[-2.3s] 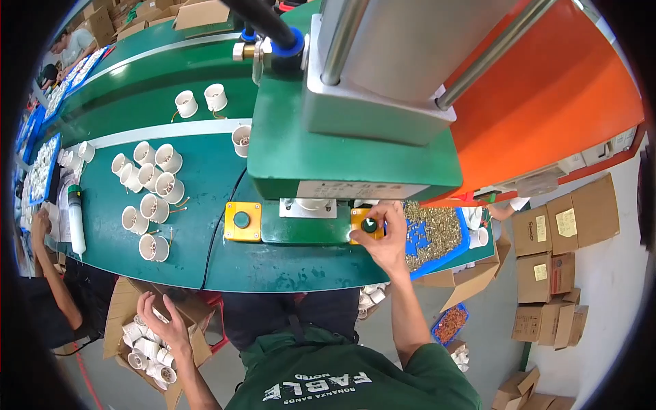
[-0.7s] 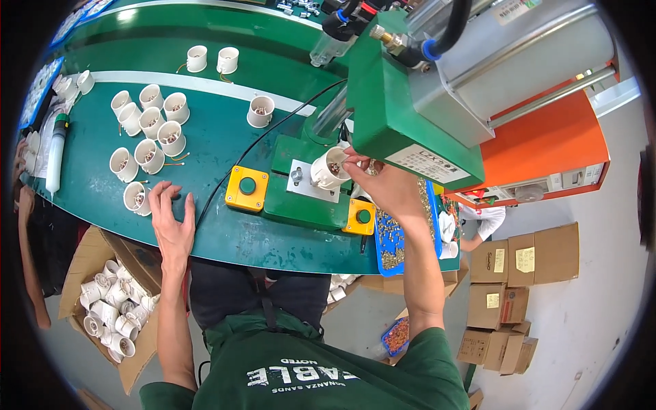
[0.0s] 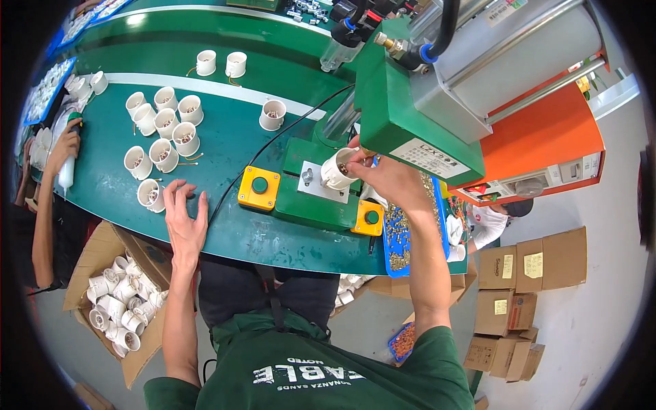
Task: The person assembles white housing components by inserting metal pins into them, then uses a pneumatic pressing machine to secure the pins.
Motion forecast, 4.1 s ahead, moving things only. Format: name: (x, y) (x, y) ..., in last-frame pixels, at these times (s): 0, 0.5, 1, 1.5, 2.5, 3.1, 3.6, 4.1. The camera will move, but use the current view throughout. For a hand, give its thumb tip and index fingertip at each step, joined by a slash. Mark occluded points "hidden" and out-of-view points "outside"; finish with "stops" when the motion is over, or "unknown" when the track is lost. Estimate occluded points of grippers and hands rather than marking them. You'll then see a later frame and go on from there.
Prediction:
right hand: (350, 168)/(353, 158) (379, 171)/(382, 164) (352, 159)/(350, 151) (322, 169)/(312, 154) (320, 160)/(317, 153) (327, 160)/(327, 153) (378, 165)/(380, 156) (360, 166)/(357, 161)

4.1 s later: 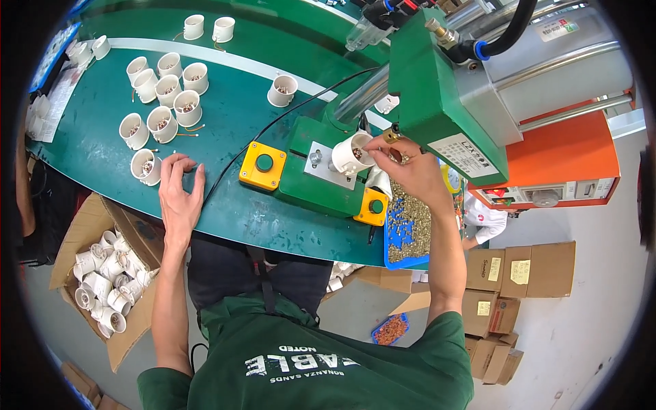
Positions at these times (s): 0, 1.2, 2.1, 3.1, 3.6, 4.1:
right hand: (373, 152)/(370, 147) (360, 151)/(365, 142) (353, 145)/(355, 134) (376, 197)/(381, 193) (351, 214)/(364, 206) (373, 222)/(380, 220)

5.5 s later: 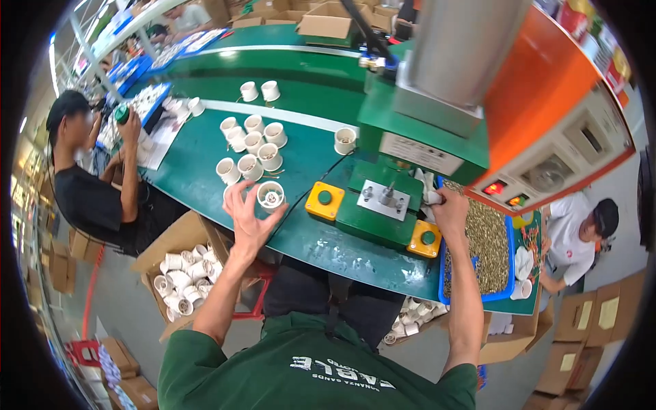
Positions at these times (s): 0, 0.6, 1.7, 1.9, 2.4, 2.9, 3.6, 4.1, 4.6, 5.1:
white cylindrical housing: (271, 196) hidden (212, 193) stops
white cylindrical housing: (270, 90) (270, 90) (270, 90) (270, 90) (270, 90) (270, 90) (270, 90) (270, 90) (261, 91) (284, 98)
white cylindrical housing: (232, 196) (232, 196) hidden hidden (214, 179) (217, 183) (202, 173) stops
left hand: (283, 208)/(264, 187) (280, 198)/(274, 171) (258, 143)/(260, 129) (256, 140)/(259, 130) (226, 171)/(216, 160) (220, 183)/(213, 181) (225, 189)/(212, 172) (256, 90)/(236, 78) (262, 96)/(249, 88) (286, 106)/(279, 92)
right hand: (435, 201)/(435, 192) (435, 211)/(440, 194) (438, 217)/(444, 200) (439, 216)/(445, 200) (441, 216)/(446, 199) (441, 217)/(447, 201) (445, 219)/(445, 208) (465, 262)/(475, 246) (475, 317)/(482, 307) (464, 295)/(471, 288)

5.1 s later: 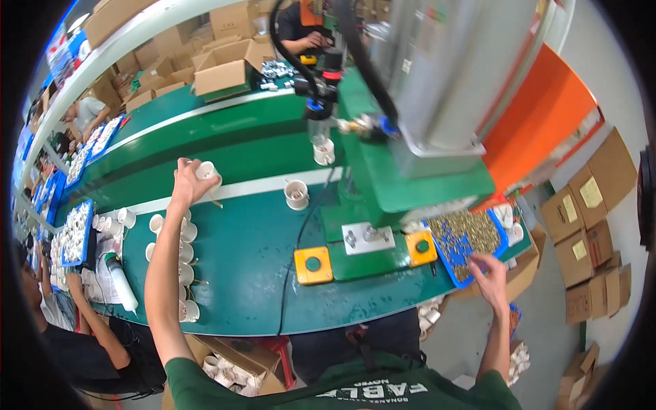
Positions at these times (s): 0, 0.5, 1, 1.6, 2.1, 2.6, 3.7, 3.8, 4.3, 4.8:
white cylindrical housing: hidden hidden (307, 221) (337, 205) (342, 203) (371, 215) stops
white cylindrical housing: (207, 174) (232, 241) stops
left hand: (213, 183)/(199, 171) (230, 251)/(210, 229) (290, 215)/(286, 197) (311, 182)/(320, 181) (321, 183)/(323, 180) (358, 226)/(347, 190) (302, 276)/(297, 270) (303, 276)/(296, 271) (304, 275)/(296, 268) (307, 275)/(296, 265)
right hand: (470, 266)/(471, 257) (461, 245)/(460, 234) (453, 244)/(452, 236) (452, 243)/(452, 238) (452, 242)/(453, 238) (451, 243)/(452, 239) (437, 259)/(418, 243) (437, 259)/(418, 243) (443, 243)/(442, 234) (442, 226)/(442, 222)

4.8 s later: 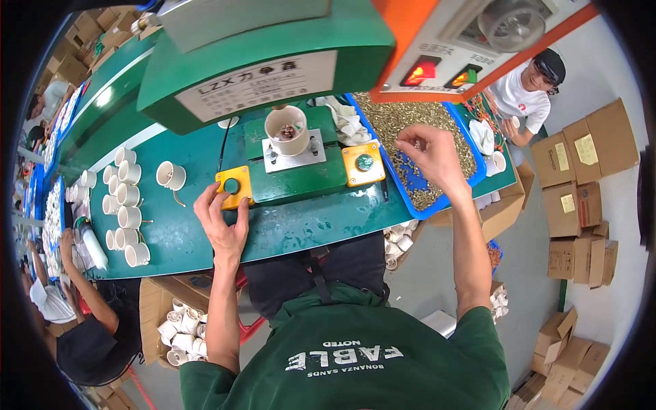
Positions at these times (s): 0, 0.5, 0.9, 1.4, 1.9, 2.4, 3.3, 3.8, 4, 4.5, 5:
white cylindrical housing: (287, 130) (287, 130) (287, 130) (287, 130) (287, 130) (287, 130) (210, 153) (135, 199) (143, 209) stops
white cylindrical housing: hidden hidden (186, 86) (186, 86) (186, 86) (186, 86) (186, 86) (186, 86) (186, 86) (186, 86) (196, 102)
left hand: (243, 200)/(225, 191) (246, 200)/(231, 192) (247, 199)/(232, 192) (247, 200)/(237, 196) (244, 197)/(229, 190) (257, 180)/(237, 168) (224, 150)/(196, 140) (147, 193)/(127, 191) (150, 203)/(132, 192) (218, 85)/(189, 65) (205, 96)/(214, 93)
right hand: (400, 145)/(401, 140) (298, 118)/(293, 107) (291, 119)/(295, 109) (369, 154)/(372, 146) (361, 180)/(364, 165) (363, 178)/(367, 165) (416, 161)/(416, 160) (423, 161)/(424, 160) (425, 162)/(424, 160) (414, 176)/(414, 174) (414, 174)/(414, 170)

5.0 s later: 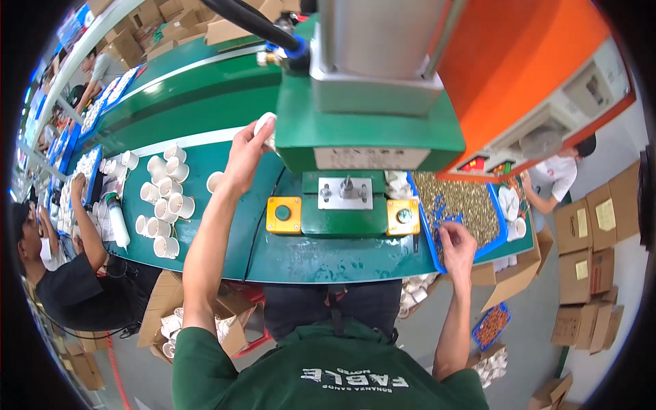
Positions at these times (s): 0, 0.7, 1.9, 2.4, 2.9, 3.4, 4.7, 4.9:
white cylindrical housing: (266, 129) (320, 157) (346, 179) stops
left hand: (269, 123)/(277, 122) (305, 140)/(317, 139) (295, 225)/(287, 216) (303, 231)/(296, 225) (297, 227)/(288, 218) (296, 227)/(286, 216) (343, 200)/(318, 171) (362, 189)/(339, 158)
right hand: (442, 230)/(443, 227) (433, 227)/(434, 222) (409, 232)/(407, 225) (416, 232)/(413, 225) (399, 199)/(399, 190) (362, 170)/(368, 162) (410, 224)/(413, 215) (436, 229)/(439, 223)

